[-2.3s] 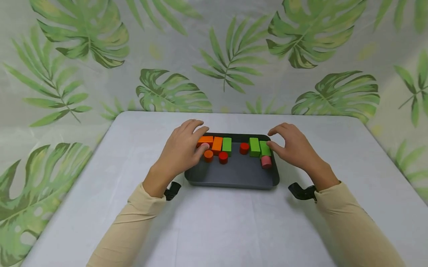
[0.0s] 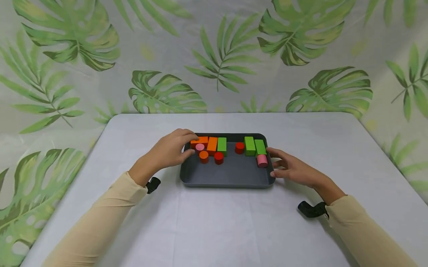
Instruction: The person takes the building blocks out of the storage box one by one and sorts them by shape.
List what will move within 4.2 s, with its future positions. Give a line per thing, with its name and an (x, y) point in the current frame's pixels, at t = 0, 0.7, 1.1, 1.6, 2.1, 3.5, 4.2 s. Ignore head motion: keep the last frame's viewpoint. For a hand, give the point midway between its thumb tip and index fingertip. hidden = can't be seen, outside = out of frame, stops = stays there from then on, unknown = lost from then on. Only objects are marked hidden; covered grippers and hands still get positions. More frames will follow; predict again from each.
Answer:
orange cylinder block: (204, 156) (204, 156) (205, 157) (207, 159) (192, 143) (141, 137) (141, 141)
left hand: (199, 146) (206, 155) (207, 156) (210, 159) (197, 143) (146, 135) (145, 140)

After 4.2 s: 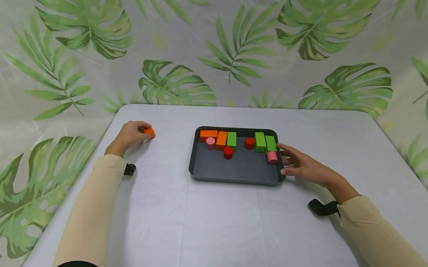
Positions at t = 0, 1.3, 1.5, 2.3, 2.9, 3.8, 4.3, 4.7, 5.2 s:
pink cylinder block: (211, 143) (211, 143) (211, 143) (211, 144) (212, 146) (154, 120) (156, 127) (158, 129) (159, 131)
left hand: (155, 132) (208, 135) (211, 139) (214, 145) (217, 145) (159, 119) (161, 126) (163, 127) (163, 129)

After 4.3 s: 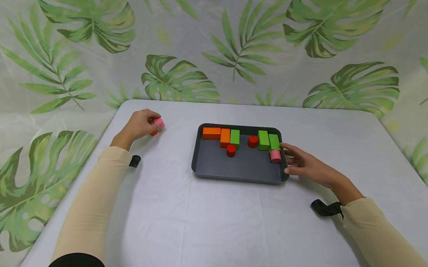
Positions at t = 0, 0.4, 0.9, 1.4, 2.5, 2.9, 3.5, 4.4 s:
left hand: (164, 123) (165, 123) (166, 126) (167, 129) (193, 122) (214, 132) (232, 144) (235, 149)

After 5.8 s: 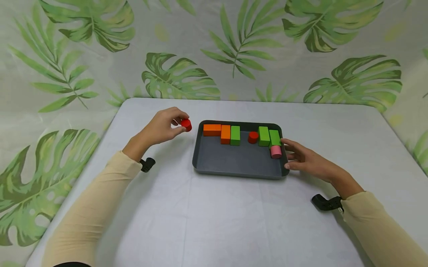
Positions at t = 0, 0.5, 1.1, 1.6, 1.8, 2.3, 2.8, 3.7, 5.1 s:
left hand: (191, 125) (189, 123) (190, 125) (189, 128) (189, 128) (188, 124) (217, 107) (265, 133) (279, 155)

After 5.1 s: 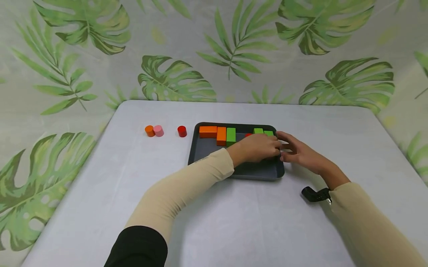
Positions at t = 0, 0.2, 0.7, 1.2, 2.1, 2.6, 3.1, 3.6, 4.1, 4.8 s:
pink cylinder block: hidden hidden (268, 154) (253, 135) (158, 117) (161, 119) (169, 123) (174, 128) (174, 131) (175, 132)
left hand: (274, 156) (271, 156) (269, 152) (257, 135) (164, 117) (165, 118) (175, 123) (180, 128) (180, 130) (180, 124)

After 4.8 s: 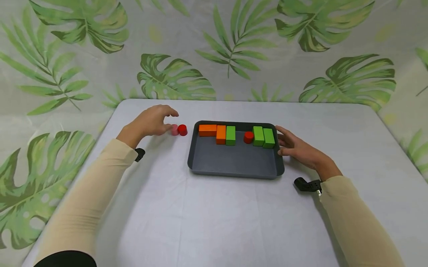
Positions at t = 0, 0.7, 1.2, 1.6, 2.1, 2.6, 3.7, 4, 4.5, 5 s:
red cylinder block: (249, 137) (249, 137) (249, 137) (249, 137) (249, 137) (250, 137) (246, 133) (227, 132) (175, 120) (159, 119)
left hand: (179, 122) (199, 122) (233, 127) (248, 129) (256, 134) (253, 136) (249, 134) (230, 132) (180, 122) (163, 119)

